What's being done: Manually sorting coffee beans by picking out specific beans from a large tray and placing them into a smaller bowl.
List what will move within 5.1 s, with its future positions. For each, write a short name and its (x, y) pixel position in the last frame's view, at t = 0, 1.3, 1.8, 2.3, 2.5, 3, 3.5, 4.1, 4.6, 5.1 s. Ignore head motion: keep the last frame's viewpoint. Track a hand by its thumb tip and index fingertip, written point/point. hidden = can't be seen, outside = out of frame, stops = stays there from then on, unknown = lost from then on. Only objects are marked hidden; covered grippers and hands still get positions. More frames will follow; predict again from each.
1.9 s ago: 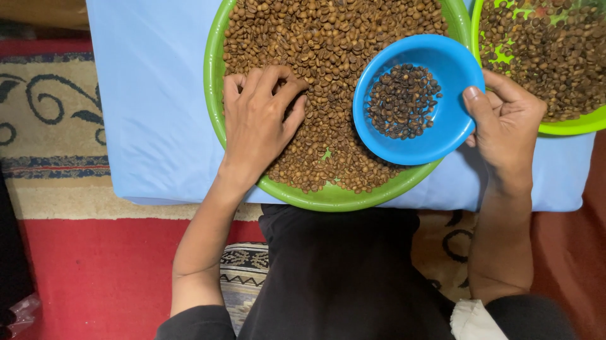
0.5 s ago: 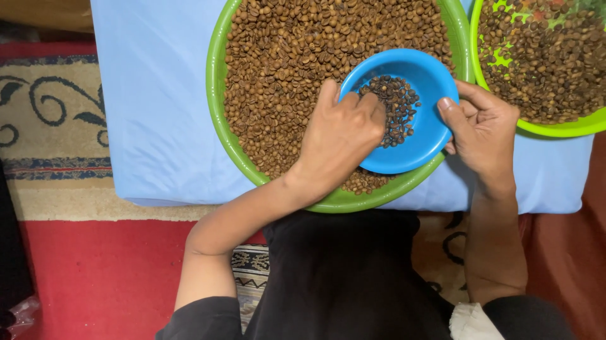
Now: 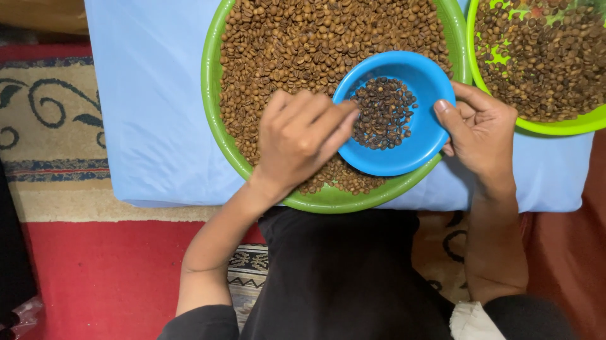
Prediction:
small blue plastic bowl: (394, 113) (339, 160) (336, 165) stops
left hand: (354, 107)/(351, 105) (323, 129)/(325, 122) (329, 145)/(332, 145) (324, 155)/(330, 147) (327, 152)/(327, 144) (274, 165)/(269, 107) (292, 133)/(286, 77) (301, 102)/(320, 62) (284, 91)/(293, 64) (300, 56)/(300, 38)
right hand: (440, 107)/(438, 87) (387, 142)/(380, 118) (401, 128)/(399, 109) (402, 133)/(403, 106) (405, 130)/(407, 103) (394, 168)/(397, 100) (381, 130)/(373, 69) (379, 109)/(349, 79) (386, 91)/(378, 72) (330, 69)/(320, 48)

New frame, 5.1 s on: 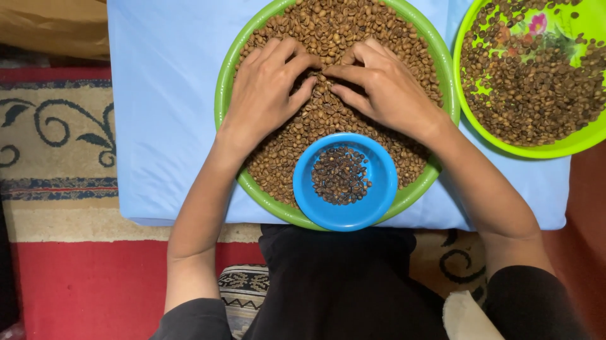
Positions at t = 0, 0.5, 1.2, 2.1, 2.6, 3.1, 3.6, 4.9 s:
left hand: (310, 78)/(311, 62) (313, 76)/(310, 61) (315, 82)/(318, 70) (319, 88)/(318, 67) (320, 95)/(320, 78) (320, 91)/(321, 79) (337, 111)/(336, 81) (317, 119)/(325, 108)
right hand: (337, 91)/(328, 72) (337, 87)/(334, 69) (332, 90)/(335, 73) (339, 83)/(334, 73) (349, 134)/(339, 129) (350, 200)/(338, 187) (357, 205)/(343, 191) (405, 150)/(389, 139)

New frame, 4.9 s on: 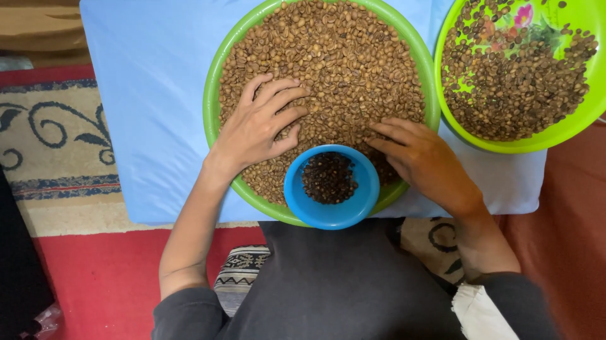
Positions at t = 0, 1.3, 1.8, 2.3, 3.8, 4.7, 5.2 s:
left hand: (297, 124)/(304, 112) (319, 122)/(323, 116) (345, 140)/(344, 138) (321, 156)/(330, 157) (320, 116)/(319, 114) (310, 110)/(307, 96) (317, 107)/(310, 95)
right hand: (388, 151)/(371, 141) (355, 119)/(351, 115) (356, 142)/(354, 140) (366, 138)/(362, 130) (353, 111)/(357, 102) (333, 96)/(333, 89) (357, 112)/(351, 108)

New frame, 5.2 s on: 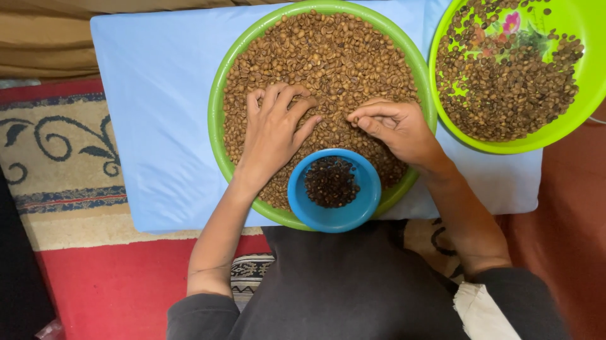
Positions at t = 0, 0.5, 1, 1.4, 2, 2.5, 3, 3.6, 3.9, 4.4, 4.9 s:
left hand: (320, 118)/(314, 107) (323, 114)/(320, 106) (327, 110)/(323, 108) (332, 127)/(334, 127) (316, 125)/(310, 93) (311, 130)/(305, 97) (329, 126)/(326, 108) (302, 138)/(303, 119) stops
right hand: (359, 121)/(353, 117) (357, 132)/(357, 122) (354, 124)/(354, 117) (353, 125)/(353, 119) (360, 111)/(375, 77) (330, 133)/(322, 105) (365, 149)/(353, 135) (347, 135)/(341, 120) (329, 140)/(327, 128) (345, 136)/(344, 130) (327, 184)/(319, 178)

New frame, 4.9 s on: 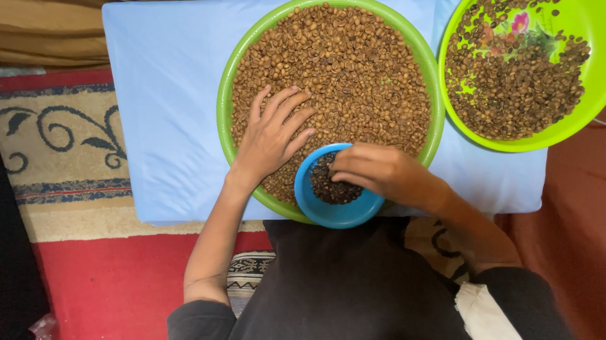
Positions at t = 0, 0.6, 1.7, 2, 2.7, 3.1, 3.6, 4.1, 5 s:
left hand: (315, 127)/(312, 110) (312, 126)/(309, 105) (260, 103)/(265, 95) (277, 101)/(277, 93) (283, 109)/(282, 105) (289, 113)/(287, 109) (296, 114)/(293, 110) (296, 120)/(280, 88) (315, 122)/(321, 96)
right hand: (338, 176)/(330, 170) (332, 186)/(329, 183) (322, 95)/(316, 92) (337, 115)/(335, 103) (342, 174)/(334, 174) (339, 176)/(332, 177) (347, 181)/(338, 179) (370, 120)/(373, 100) (356, 95)/(354, 87)

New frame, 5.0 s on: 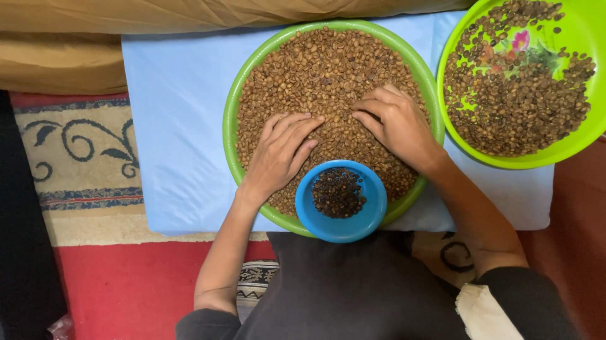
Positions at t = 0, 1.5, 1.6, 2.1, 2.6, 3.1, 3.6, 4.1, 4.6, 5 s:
left hand: (317, 142)/(322, 118) (291, 146)/(293, 132) (298, 144)/(297, 128) (324, 140)/(320, 124) (309, 141)/(309, 132) (294, 127)/(296, 115) (299, 122)/(298, 102) (317, 138)/(313, 120) (324, 109)/(321, 96) (321, 91)/(317, 81)
right hand: (357, 116)/(355, 107) (361, 146)/(354, 130) (363, 150)/(356, 132) (347, 125)/(349, 120) (335, 115)/(338, 109) (339, 118)/(335, 112) (344, 124)/(339, 120) (341, 134)/(339, 129) (339, 94)/(336, 86) (343, 88)/(339, 71)

